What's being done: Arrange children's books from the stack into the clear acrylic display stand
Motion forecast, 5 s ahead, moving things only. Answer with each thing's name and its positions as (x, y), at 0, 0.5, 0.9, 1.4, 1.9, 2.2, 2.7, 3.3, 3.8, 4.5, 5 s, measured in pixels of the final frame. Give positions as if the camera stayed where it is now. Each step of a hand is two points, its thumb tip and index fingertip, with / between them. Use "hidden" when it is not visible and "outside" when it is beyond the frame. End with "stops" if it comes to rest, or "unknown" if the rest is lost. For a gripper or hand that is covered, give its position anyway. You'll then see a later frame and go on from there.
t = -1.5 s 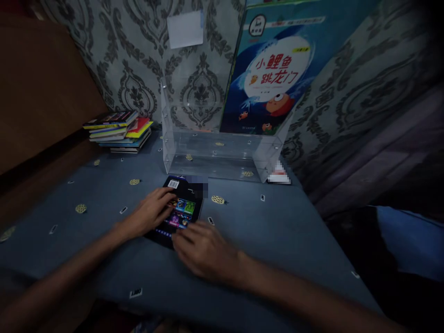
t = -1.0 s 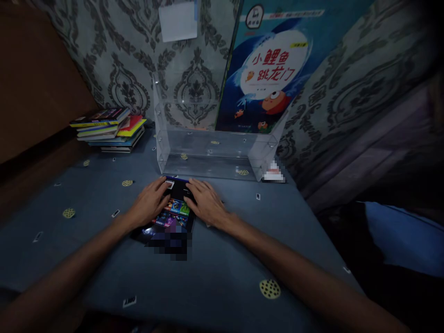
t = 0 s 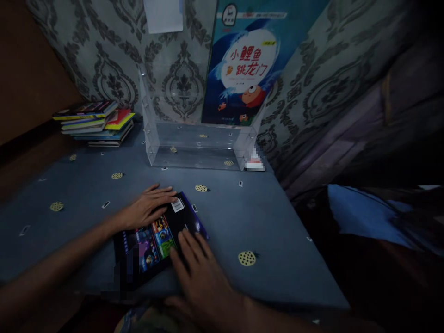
dark blue military sports magazine: (157, 239) (155, 265) (189, 196) (177, 199) (176, 203) (177, 202) (178, 202) (179, 199) (178, 196) (178, 208) (178, 214)
left hand: (166, 208)/(178, 200) (169, 224)/(181, 215) (156, 177)/(173, 184) (169, 180)/(170, 177) (194, 182)/(198, 177) (194, 182)/(199, 178) (197, 190)/(203, 185) (207, 216)/(214, 210) (197, 209)/(203, 199) (179, 179)/(180, 172) (176, 182)/(176, 181)
right hand: (160, 300)/(168, 249) (146, 287)/(137, 274) (208, 185)/(193, 186) (208, 189)/(208, 184) (205, 194)/(197, 190) (212, 195)/(206, 196) (216, 190)/(212, 193) (218, 190)/(213, 193) (216, 191)/(212, 194) (213, 195)/(208, 197) (212, 195)/(206, 194)

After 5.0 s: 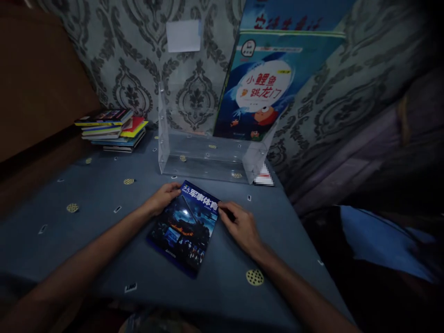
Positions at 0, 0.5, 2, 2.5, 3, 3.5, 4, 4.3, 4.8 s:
left hand: (186, 192)/(185, 191) (188, 191)/(185, 189) (183, 191)/(188, 185) (183, 191)/(188, 186) (182, 192)/(188, 187) (184, 192)/(188, 187) (195, 196)/(202, 193) (209, 202)/(217, 201) (213, 203)/(225, 203)
right hand: (220, 209)/(214, 207) (218, 211)/(214, 205) (220, 210)/(215, 203) (222, 208)/(215, 200) (221, 208)/(215, 202) (224, 207)/(217, 200) (227, 206)/(220, 198) stops

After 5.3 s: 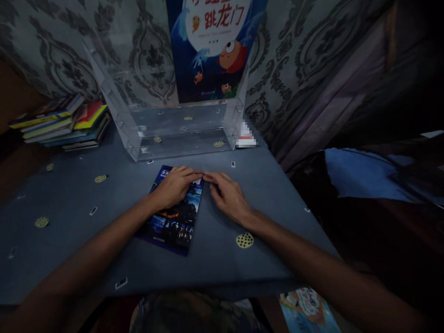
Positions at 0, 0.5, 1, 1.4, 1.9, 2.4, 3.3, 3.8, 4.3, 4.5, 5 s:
dark blue military sports magazine: (173, 206) (173, 208) (168, 206) (162, 202) (163, 203) (161, 203) (163, 195) (164, 196) (164, 196) (162, 196) (159, 198)
left hand: (192, 181)/(207, 178) (201, 185)/(203, 181) (198, 189)/(198, 186) (194, 190)/(196, 188) (194, 187)/(194, 188) (195, 190)/(196, 187) (180, 179)/(184, 170) (180, 180)/(185, 170) (180, 180)/(185, 170) (180, 187)/(186, 178) (170, 238)/(173, 224)
right hand: (211, 186)/(199, 175) (214, 184)/(201, 173) (217, 180)/(206, 168) (215, 181)/(204, 169) (215, 182)/(203, 169) (210, 188)/(195, 177) (187, 173)/(182, 162) (188, 193)/(179, 182) (186, 234)/(174, 222) (185, 239)/(175, 230) (187, 235)/(173, 230)

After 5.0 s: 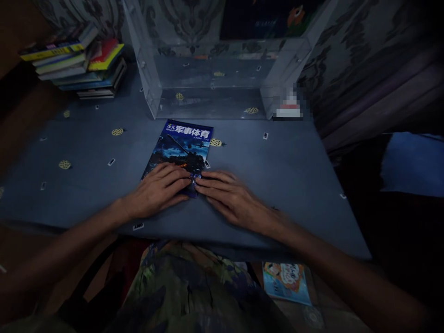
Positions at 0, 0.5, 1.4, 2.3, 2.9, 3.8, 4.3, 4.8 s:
dark blue military sports magazine: (180, 157) (180, 156) (182, 157) (198, 144) (217, 122) outside outside outside
left hand: (188, 197)/(192, 185) (186, 193)/(191, 188) (173, 150)/(172, 135) (170, 88)/(178, 106) (199, 97)/(195, 88) outside outside (243, 15)/outside
right hand: (207, 197)/(191, 191) (208, 197)/(191, 189) (189, 179)/(192, 156) (227, 135)/(219, 121) (254, 115)/(240, 106) outside outside outside

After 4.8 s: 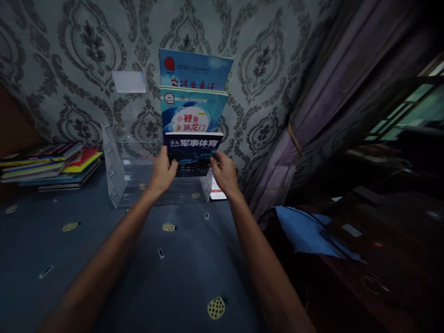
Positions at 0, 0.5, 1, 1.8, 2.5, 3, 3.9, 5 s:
left hand: (173, 161)/(176, 152) (171, 162)/(167, 156) (169, 159)/(169, 162) (170, 162)/(172, 163) (169, 160)/(170, 162) (170, 160)/(169, 162) (172, 163)/(173, 156) (69, 157)/(67, 151)
right hand: (209, 156)/(205, 154) (209, 161)/(207, 156) (210, 159)/(207, 153) (212, 157)/(207, 153) (214, 158)/(209, 154) (215, 156)/(210, 159) (221, 156)/(217, 164) unknown

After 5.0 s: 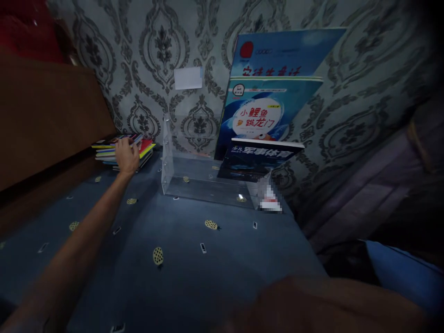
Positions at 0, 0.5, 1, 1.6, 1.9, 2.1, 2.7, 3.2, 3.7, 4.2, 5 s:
black magazine with magenta trim: (117, 141) (118, 141) (117, 142) (115, 159) (119, 179) (121, 203) (131, 207) (156, 248) (203, 265) (211, 264) (210, 250)
left hand: (135, 145)/(134, 141) (136, 148)/(127, 142) (129, 148)/(124, 146) (119, 179)/(122, 171) (117, 203)/(123, 193) (122, 226)/(128, 217) (126, 199)/(123, 190) (157, 227)/(163, 210) (202, 239)/(207, 221) (196, 219)/(199, 207) (192, 222)/(197, 209)

